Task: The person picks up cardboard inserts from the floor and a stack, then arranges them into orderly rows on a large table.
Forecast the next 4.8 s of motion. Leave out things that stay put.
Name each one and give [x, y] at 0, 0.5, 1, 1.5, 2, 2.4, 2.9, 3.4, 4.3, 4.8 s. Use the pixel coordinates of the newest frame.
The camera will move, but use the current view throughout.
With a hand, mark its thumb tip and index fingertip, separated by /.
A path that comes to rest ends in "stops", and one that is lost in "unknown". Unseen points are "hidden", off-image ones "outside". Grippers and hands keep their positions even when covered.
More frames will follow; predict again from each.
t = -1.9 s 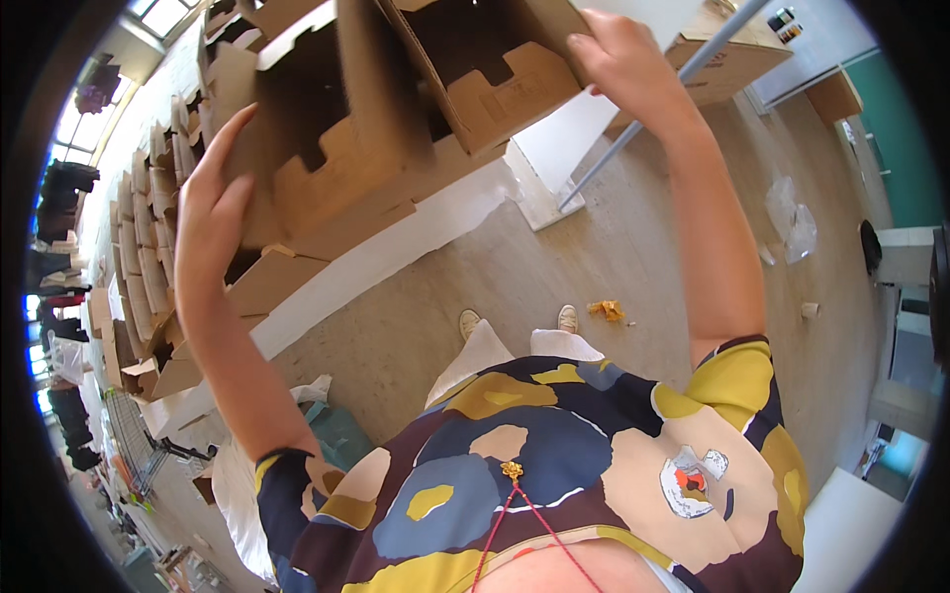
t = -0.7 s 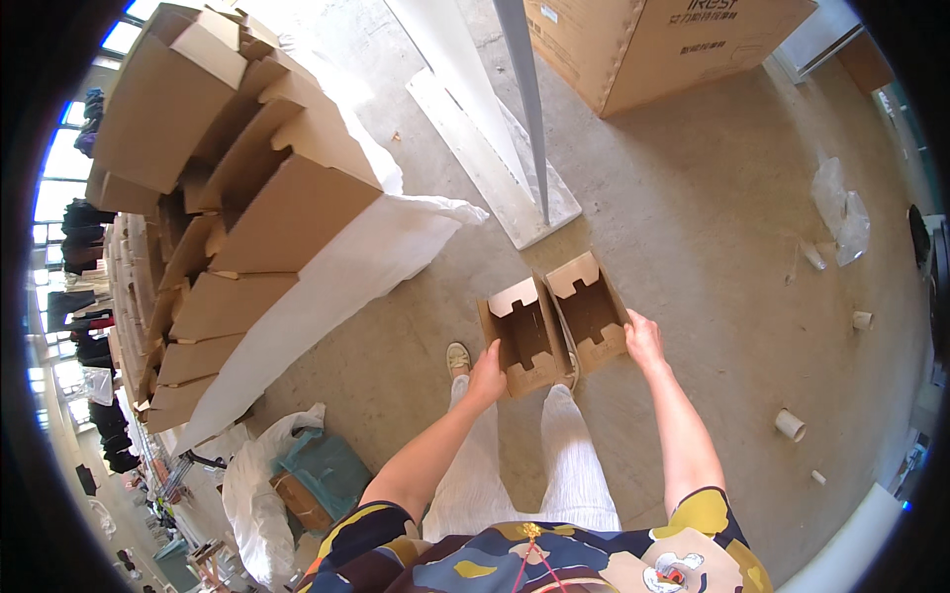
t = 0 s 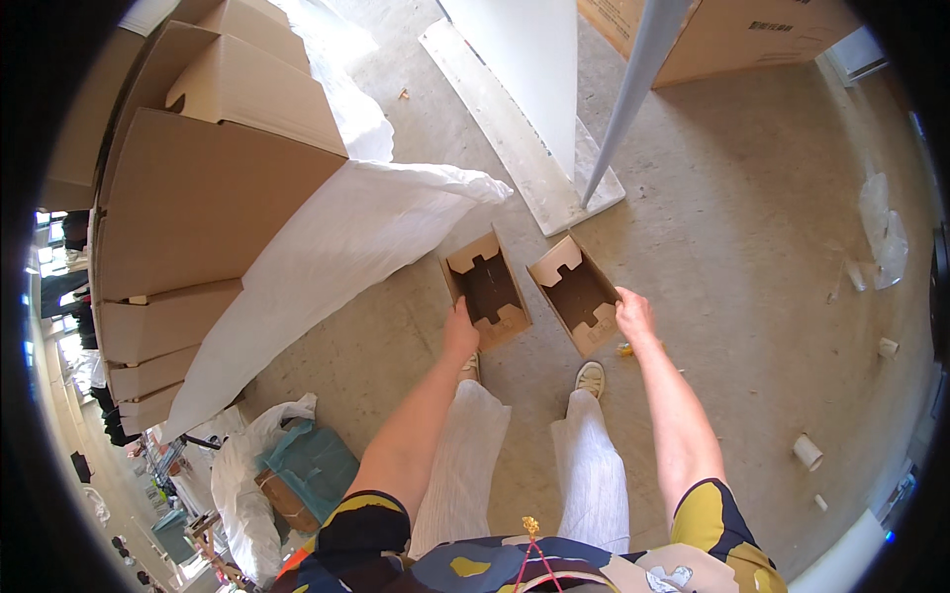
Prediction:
brown cardboard box with notched flaps: [487, 289] [505, 251] [499, 234] [490, 227] [482, 196] stops
brown cardboard box with notched flaps: [577, 295] [574, 306] [532, 286] [518, 283] [501, 237] stops
left hand: [467, 325]/[462, 296] [465, 256]/[479, 233] [464, 243]/[482, 222] [464, 257]/[470, 230] [435, 377]/[438, 351] [426, 386]/[426, 353] [165, 396]/[138, 369] [86, 385]/[69, 368] unknown
right hand: [619, 300]/[614, 289] [595, 341]/[595, 349] [540, 330]/[559, 320] [523, 297]/[529, 301] [508, 255]/[530, 259] [518, 339]/[522, 332] unknown

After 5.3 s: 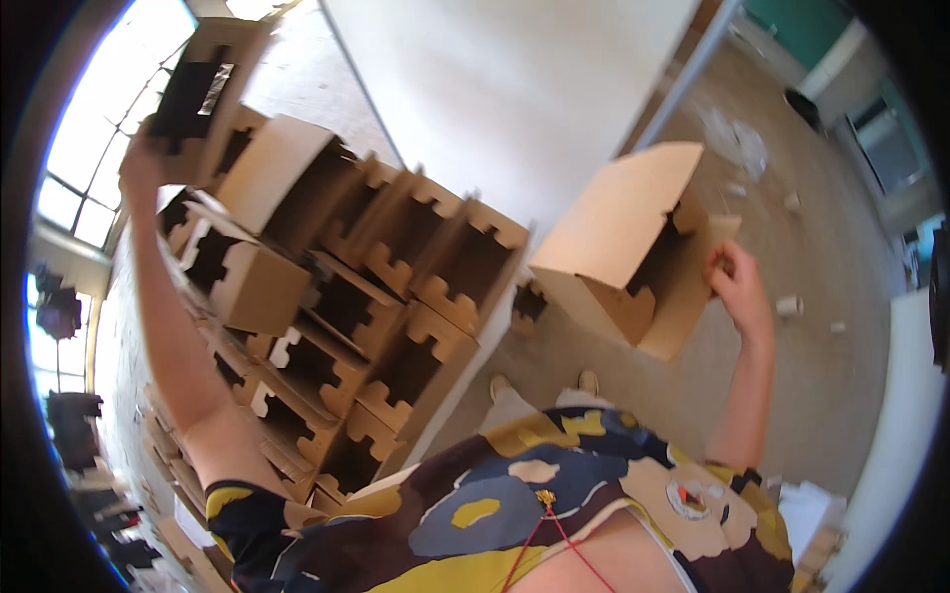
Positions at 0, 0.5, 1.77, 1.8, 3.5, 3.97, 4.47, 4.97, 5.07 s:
brown cardboard box with notched flaps: [631, 252] [696, 320] [595, 333] [594, 332] hidden hidden hidden hidden hidden
brown cardboard box with notched flaps: [200, 101] [487, 225] [567, 317] [565, 318] [548, 306] stops
left hand: [155, 138]/[151, 118] [395, 261]/[377, 251] [548, 335]/[539, 318] [546, 336]/[537, 320] [528, 341]/[524, 324] [329, 354]/[314, 340] [287, 265]/[242, 236] [278, 281]/[241, 242] [275, 286]/[240, 248]
right hand: [710, 268]/[710, 265] [730, 326]/[727, 325] [610, 348]/[611, 329] [608, 347]/[610, 326] [585, 265]/[578, 260] [468, 224]/[458, 210] [351, 168]/[323, 142] [319, 137]/[301, 129] [317, 125]/[300, 117]

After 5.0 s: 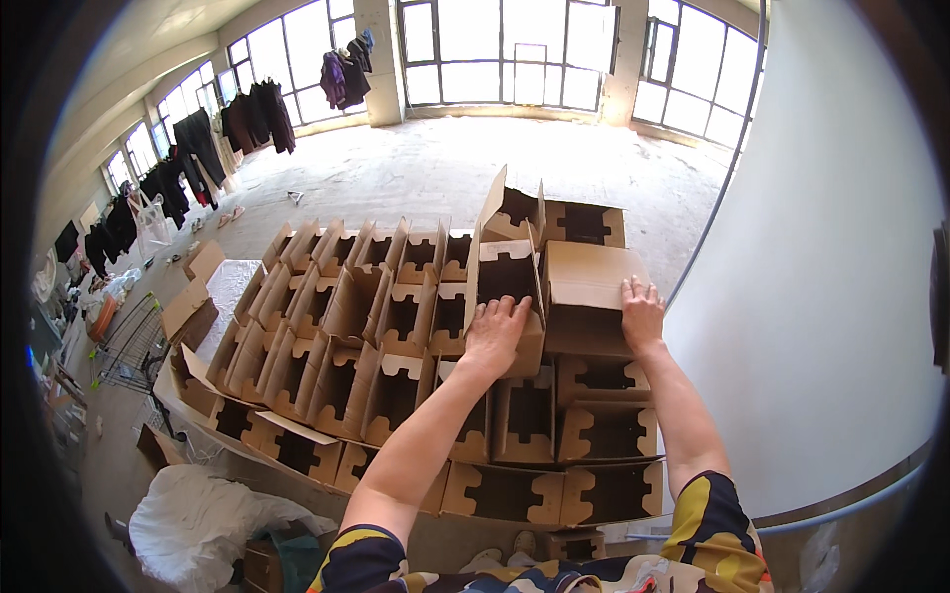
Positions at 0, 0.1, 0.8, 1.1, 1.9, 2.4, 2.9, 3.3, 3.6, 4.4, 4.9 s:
plain brown cardboard box: [594, 296] [597, 290] [737, 450] [709, 582] outside outside [587, 585] [587, 585] [593, 582] [620, 588] [620, 588]
brown cardboard box with notched flaps: [505, 296] [500, 298] [537, 343] [566, 420] outside [572, 586] [563, 574] [561, 575] [555, 581] [573, 587] outside
left hand: [509, 348]/[524, 298] [504, 348]/[520, 300] [518, 442]/[542, 410] [531, 510]/[551, 498] outside outside outside outside outside outside outside
right hand: [631, 302]/[628, 281] [641, 295]/[637, 275] [767, 508]/[761, 505] outside outside outside [555, 592]/outside [551, 590]/[558, 592] outside/[564, 592] outside outside

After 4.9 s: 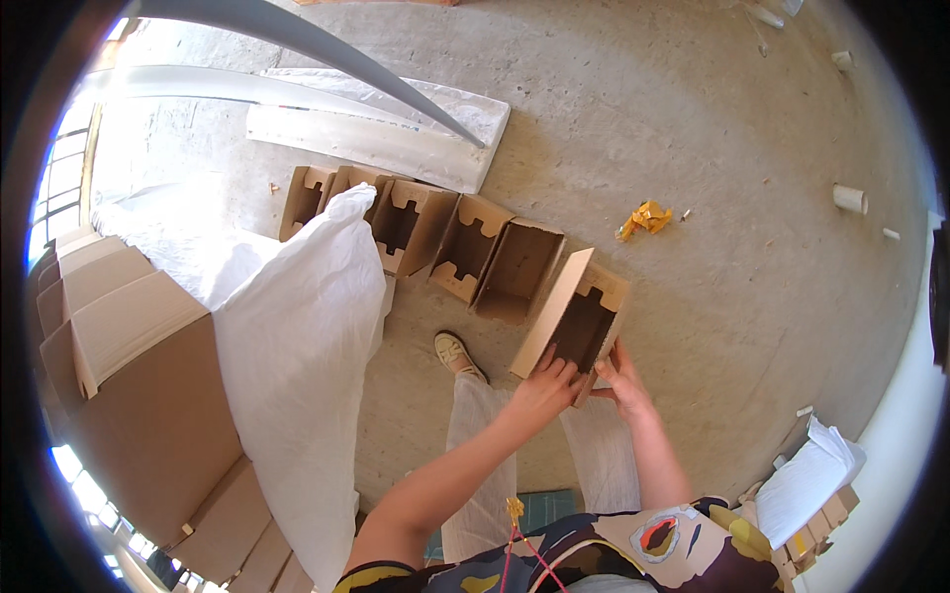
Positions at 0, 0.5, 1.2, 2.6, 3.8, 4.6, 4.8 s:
brown cardboard box with notched flaps: [471, 248] [471, 248] [473, 245] [419, 231] stops
brown cardboard box with notched flaps: [576, 326] [591, 322] [579, 291] [543, 251] stops
left hand: [566, 389]/[573, 380] [579, 372]/[589, 361] [442, 261]/[434, 250] [436, 320]/[429, 294] [185, 574]/[172, 571] unknown
right hand: [599, 365]/[616, 331] [616, 336]/[619, 327] [598, 301]/[604, 298] [569, 273]/[599, 261] unknown

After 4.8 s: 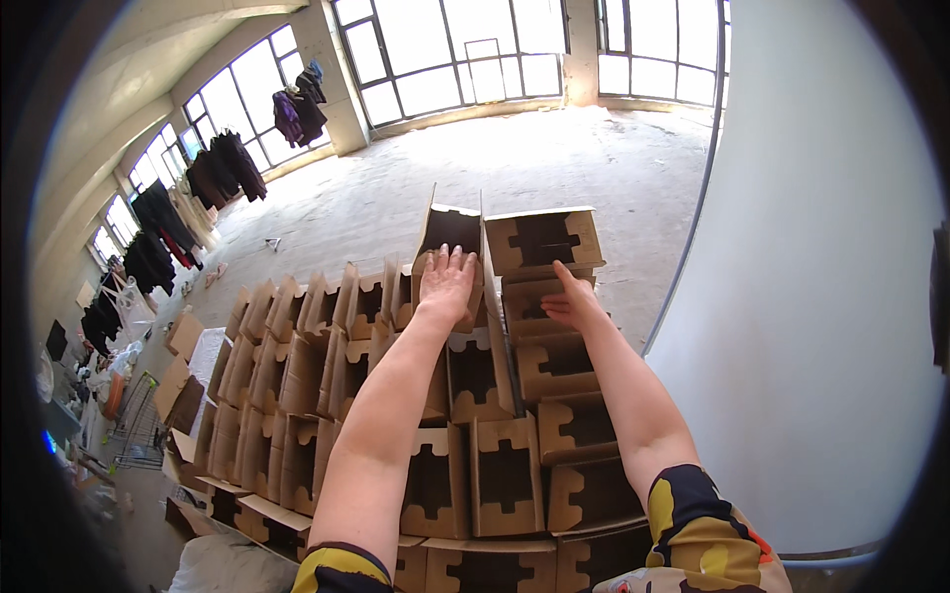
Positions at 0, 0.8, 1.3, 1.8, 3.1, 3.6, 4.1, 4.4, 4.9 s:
brown cardboard box with notched flaps: [543, 242] [589, 283] outside outside [679, 575] stops
brown cardboard box with notched flaps: [450, 252] [355, 281] [431, 488] outside outside outside outside outside outside
left hand: [464, 315]/[468, 256] [351, 381]/[354, 349] outside/[385, 587] outside outside outside outside outside outside
right hand: [555, 265]/[558, 280] [638, 333]/[624, 324] outside outside [676, 584]/[675, 586] outside outside outside outside

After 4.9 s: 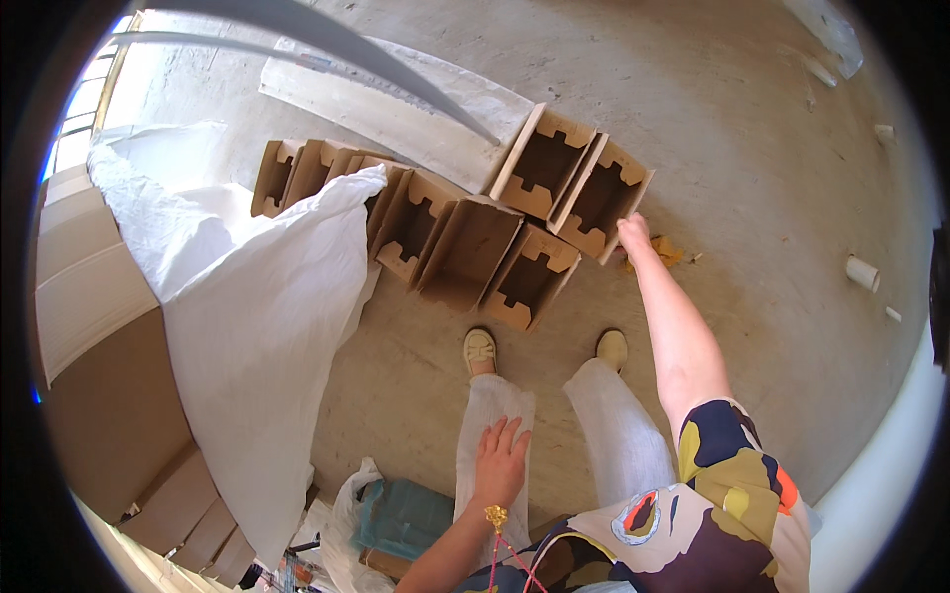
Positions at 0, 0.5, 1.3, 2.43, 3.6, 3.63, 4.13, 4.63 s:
brown cardboard box with notched flaps: hidden hidden [225, 573] [225, 573] [220, 571] [219, 571] [232, 548] [243, 569]
left hand: [519, 452]/[527, 432] [518, 451]/[522, 431] [325, 570]/[306, 560] outside [212, 578]/[208, 576] [209, 576]/[204, 575] [189, 531]/[189, 526] [190, 554]/[191, 550]
right hand: [618, 217]/[622, 218] [601, 254]/[625, 239] [353, 481]/[352, 454] [180, 568]/[176, 559] [228, 582]/[218, 574] [231, 583]/[220, 575] [246, 571]/[245, 568] [251, 587]/[251, 585]

